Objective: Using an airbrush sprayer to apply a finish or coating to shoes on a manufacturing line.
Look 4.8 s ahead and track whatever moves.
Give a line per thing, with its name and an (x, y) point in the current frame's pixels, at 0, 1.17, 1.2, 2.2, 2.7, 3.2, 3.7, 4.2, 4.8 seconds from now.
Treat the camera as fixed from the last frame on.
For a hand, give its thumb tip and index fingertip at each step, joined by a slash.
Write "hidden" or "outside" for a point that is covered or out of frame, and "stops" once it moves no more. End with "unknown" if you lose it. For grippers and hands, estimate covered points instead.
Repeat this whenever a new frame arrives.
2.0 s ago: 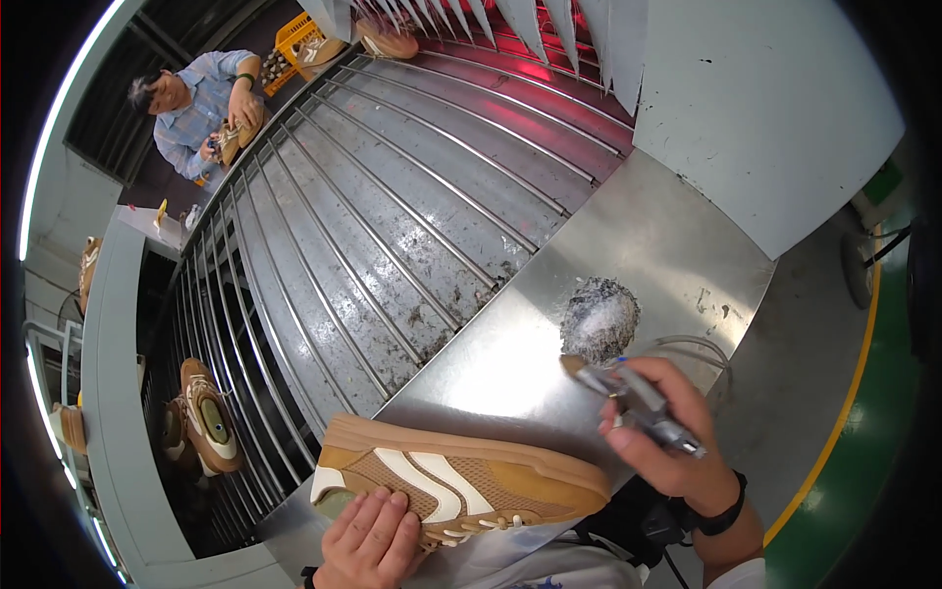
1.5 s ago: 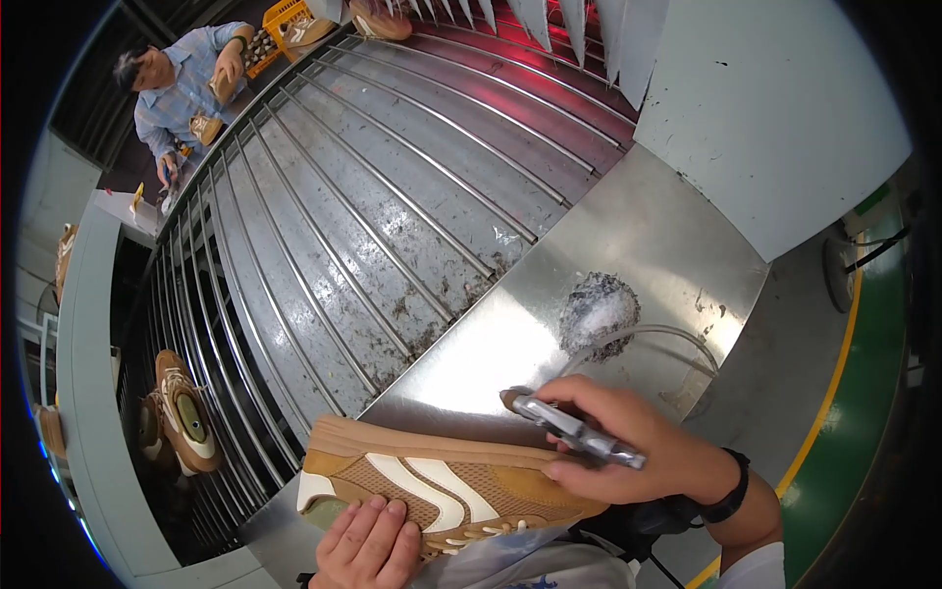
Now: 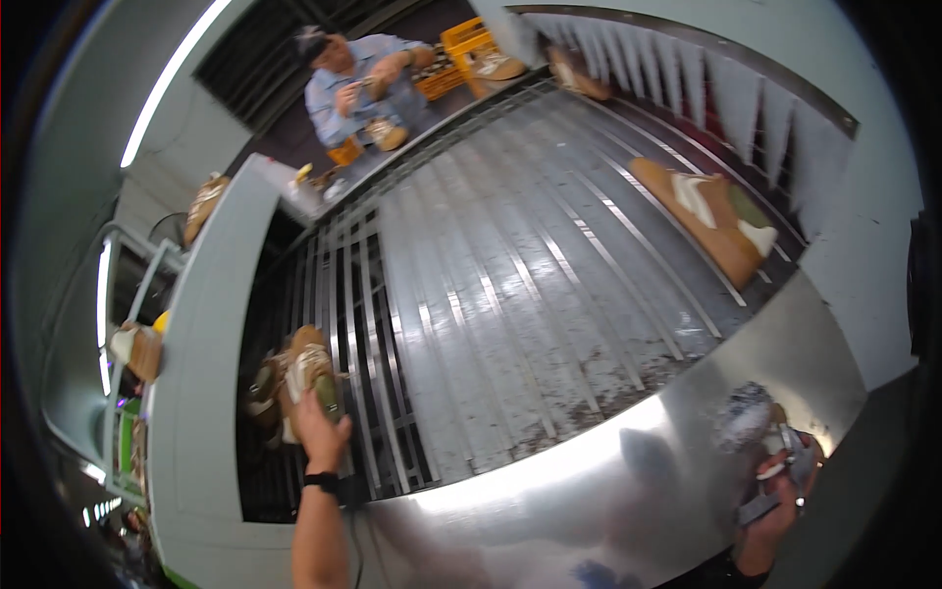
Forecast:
silver airbrush spray gun: (787, 464) (778, 476) (777, 481) (653, 517) (648, 572) outside (784, 467) (635, 517) (625, 522)
tan sneaker with white stripes: (312, 377) (535, 497) (537, 499) (551, 491) (553, 492) (560, 495) (556, 534) (556, 523) (556, 519)
left hand: (344, 421)/(311, 391) (498, 551)/(489, 485) (502, 553)/(495, 490) (524, 573)/(540, 557) (523, 578)/(535, 552) (525, 578)/(533, 528) (505, 574)/(530, 541) (522, 574)/(544, 551) (522, 576)/(544, 554)
right hand: (784, 481)/(804, 433) (780, 479)/(787, 439) (781, 481)/(788, 443) (646, 536)/(646, 499) outside/(645, 556) outside/(661, 579) (793, 465)/(786, 440) (631, 537)/(625, 501) (607, 537)/(617, 509)

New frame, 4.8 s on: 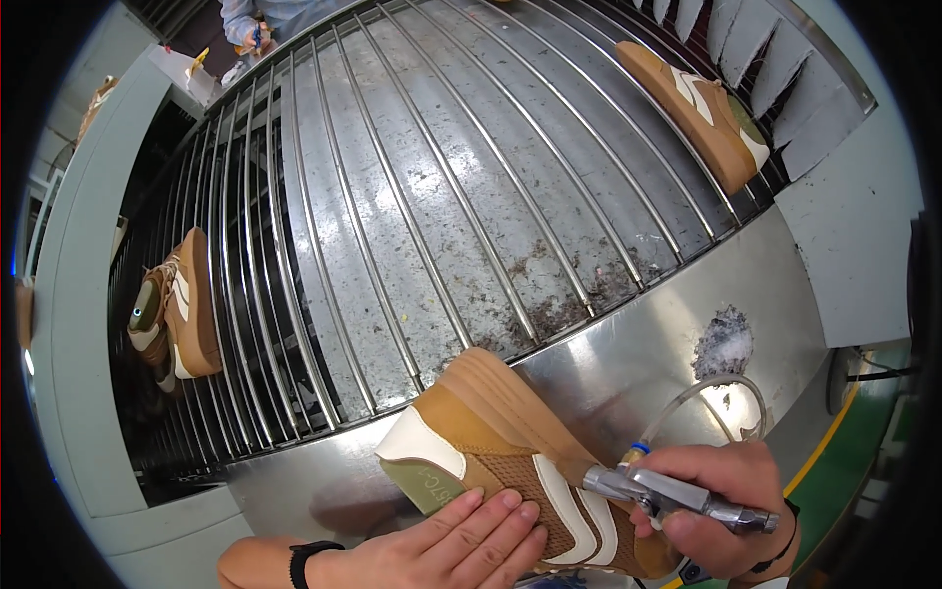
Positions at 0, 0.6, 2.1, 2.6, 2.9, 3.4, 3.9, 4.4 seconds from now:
silver airbrush spray gun: (670, 496) (730, 546) (770, 408) (757, 414) (764, 404) (781, 392) (776, 399) (768, 401)
tan sneaker with white stripes: (527, 474) (528, 477) (557, 507) (616, 142) (669, 109) stops
tan sneaker with white stripes: (187, 305) (187, 305) (187, 305) (187, 305) (187, 305) (210, 289) (225, 258) (220, 240)
left hand: (499, 560)/(525, 529) (531, 560)/(540, 533) outside/(512, 566) (577, 74)/(582, 95) (488, 172)/(462, 145) (201, 327)/(206, 336) (243, 300)/(201, 286) (237, 256)/(213, 253)
right hand: (664, 529)/(640, 473) (724, 585)/(708, 533) (760, 433)/(770, 379) (747, 431)/(757, 382) (765, 424)/(777, 377) (785, 422)/(792, 374) (773, 416)/(784, 367) (757, 417)/(770, 371)

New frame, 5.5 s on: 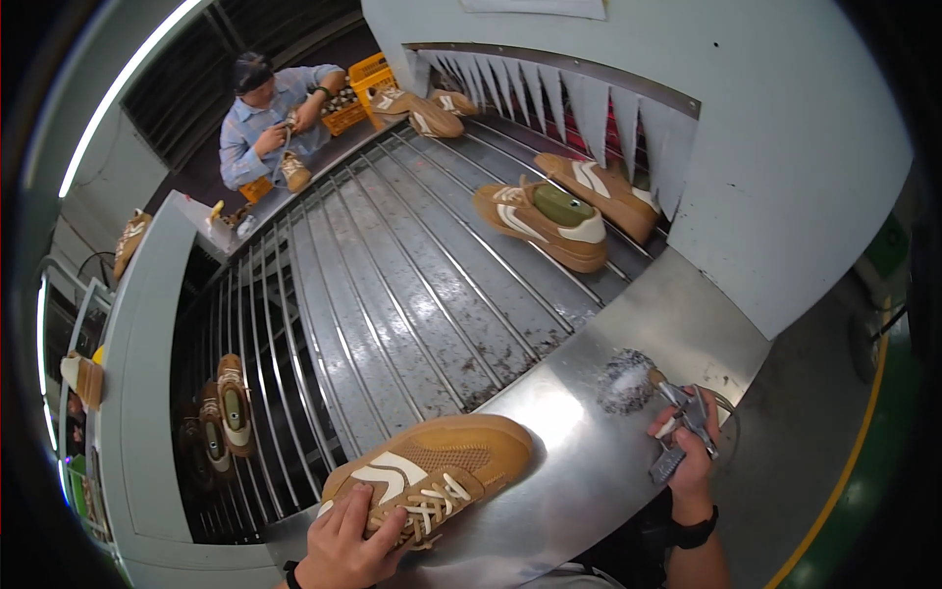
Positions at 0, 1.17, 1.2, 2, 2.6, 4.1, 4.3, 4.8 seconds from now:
silver airbrush spray gun: (686, 414) (567, 449) (575, 450) (578, 483) (627, 481) (449, 406) (465, 406) (648, 422)
tan sneaker with white stripes: (419, 479) (448, 503) (450, 503) (470, 496) (462, 505) (425, 476) (439, 481) (456, 496)
left hand: (401, 536)/(393, 506) (439, 561)/(447, 538) (440, 560)/(449, 538) (440, 573)/(431, 511) (448, 561)/(414, 505) (467, 578)/(449, 500) (467, 572)/(452, 501) (464, 581)/(446, 509)
right hand: (684, 428)/(687, 387) (548, 467)/(533, 444) (558, 467)/(543, 443) (573, 496)/(568, 469) (633, 498)/(628, 460) (448, 436)/(436, 386) (460, 429)/(448, 384) (643, 428)/(655, 402)

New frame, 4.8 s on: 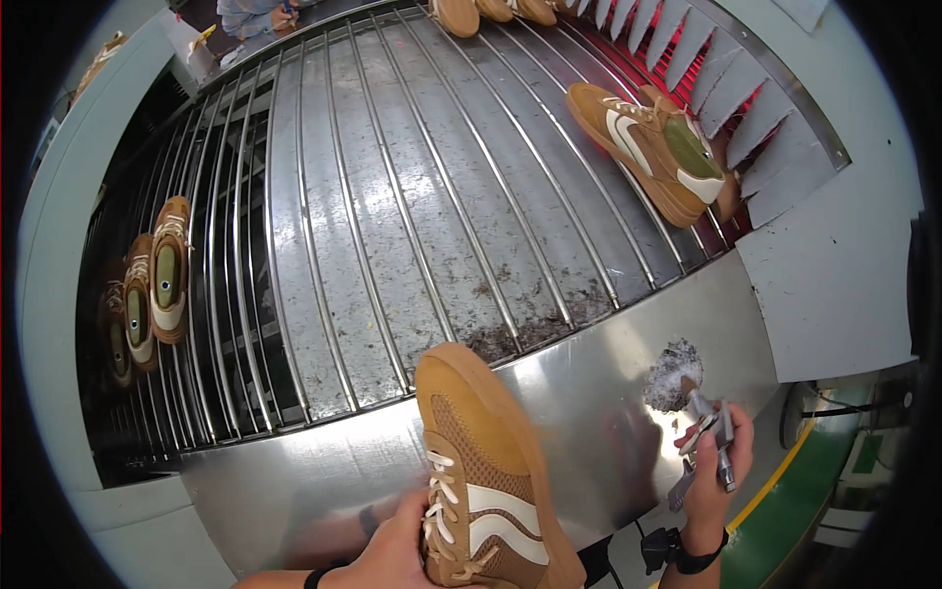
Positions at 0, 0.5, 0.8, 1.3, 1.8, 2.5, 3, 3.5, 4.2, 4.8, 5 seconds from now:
silver airbrush spray gun: (711, 430) (616, 487) (584, 478) (611, 531) (573, 555) outside (694, 574) (725, 453) (572, 501) (637, 536) (659, 546)
tan sneaker with white stripes: (486, 483) (497, 487) (489, 486) (491, 487) (489, 486) (481, 486) (498, 480) (481, 490) (452, 490) stops
left hand: outside/(455, 489) outside/(458, 492) outside/(451, 489) outside/(453, 482) outside/(445, 488) outside/(443, 490) (484, 586)/(438, 483) (438, 556)/(463, 557) (432, 560)/(462, 548) stops
right hand: (709, 436)/(719, 409) (610, 518)/(619, 453) (571, 518)/(585, 447) (608, 568)/(608, 510) (570, 586)/(579, 559) outside/(602, 588) outside/(690, 538) (735, 460)/(731, 427) (589, 538)/(562, 472) (651, 575)/(630, 519) (670, 582)/(652, 528)

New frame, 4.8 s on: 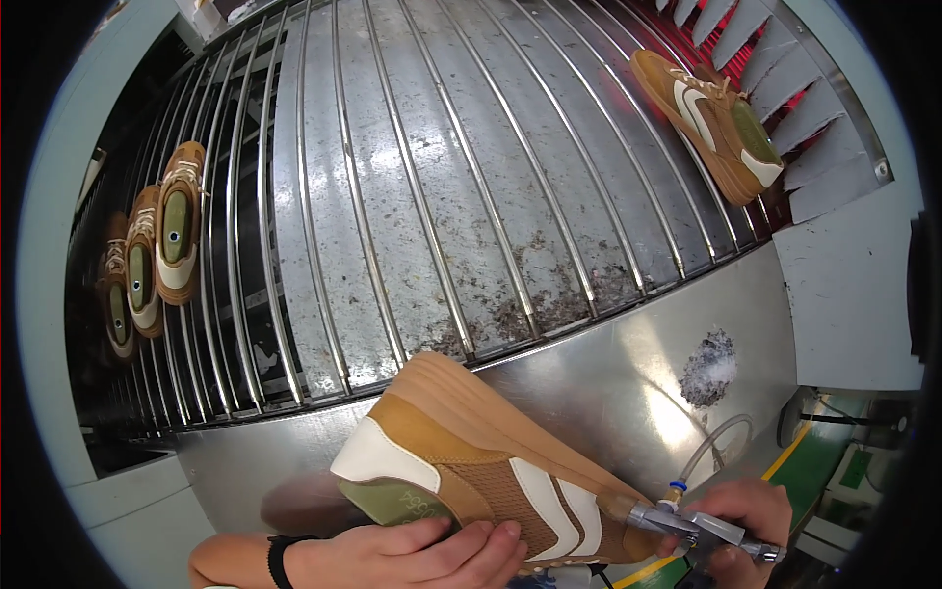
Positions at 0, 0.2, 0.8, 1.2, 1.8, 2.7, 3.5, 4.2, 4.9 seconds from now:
silver airbrush spray gun: (698, 530) (711, 539) (752, 468) (733, 435) (731, 421) (740, 422) (733, 463) (665, 465) (674, 504)
tan sneaker with white stripes: (493, 474) (490, 474) (525, 478) (582, 276) (696, 115) stops
tan sneaker with white stripes: (180, 222) (180, 222) (180, 222) (180, 222) (180, 222) (332, 442) (517, 487) (493, 448) (495, 446)
left hand: (473, 561)/(509, 547) (473, 563)/(505, 548) (494, 549)/(539, 510) (627, 248)/(579, 239) (305, 209)/(271, 160) (274, 521)/(252, 449) (465, 566)/(453, 491) outside/(473, 509) (477, 585)/(468, 506)
right hand: (717, 571)/(684, 511) (726, 576)/(700, 520) (795, 478)/(762, 437) (759, 455)/(742, 413) (759, 438)/(752, 401) (771, 433)/(759, 394) (755, 461)/(737, 429) (691, 486)/(640, 434) (672, 537)/(646, 480)

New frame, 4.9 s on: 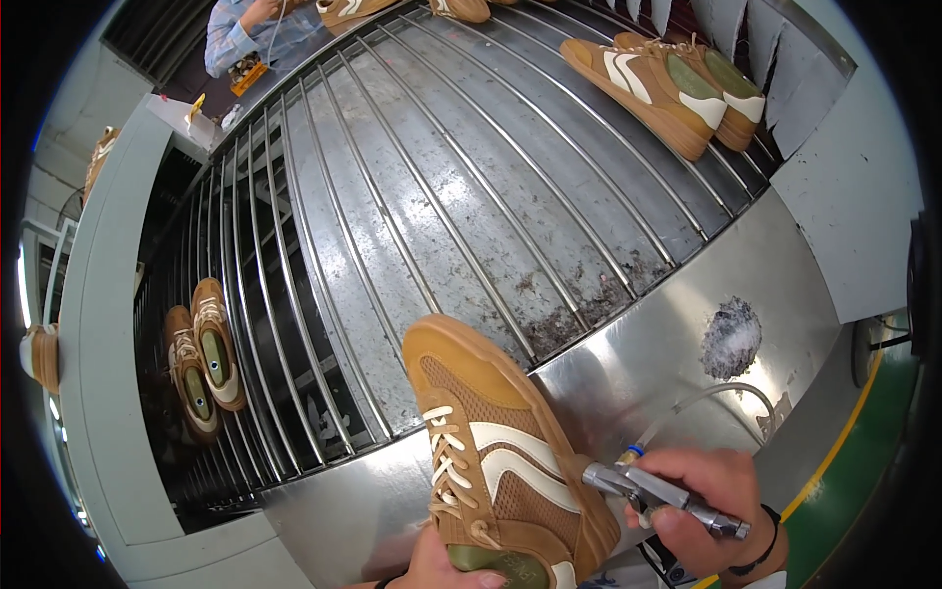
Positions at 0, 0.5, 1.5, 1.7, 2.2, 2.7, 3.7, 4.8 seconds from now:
silver airbrush spray gun: (658, 495) (671, 550) (786, 407) (769, 416) (784, 407) (530, 516) (600, 544) (782, 401)
tan sneaker with white stripes: (503, 456) (505, 459) (570, 446) (543, 494) (507, 536) (445, 513) (456, 509) (575, 475)
left hand: (500, 579)/(501, 513) (501, 578)/(496, 502) (468, 527)/(454, 446) (488, 564)/(463, 540) (488, 588)/(495, 577) (483, 582)/(490, 563) (479, 586)/(494, 567) (486, 525)/(479, 445)
right hand: (650, 528)/(633, 472) (669, 583)/(658, 535) (795, 404)/(784, 375) (770, 427)/(762, 390) (827, 392)/(801, 368) (514, 547)/(504, 497) (594, 588)/(593, 527) (817, 410)/(791, 372)

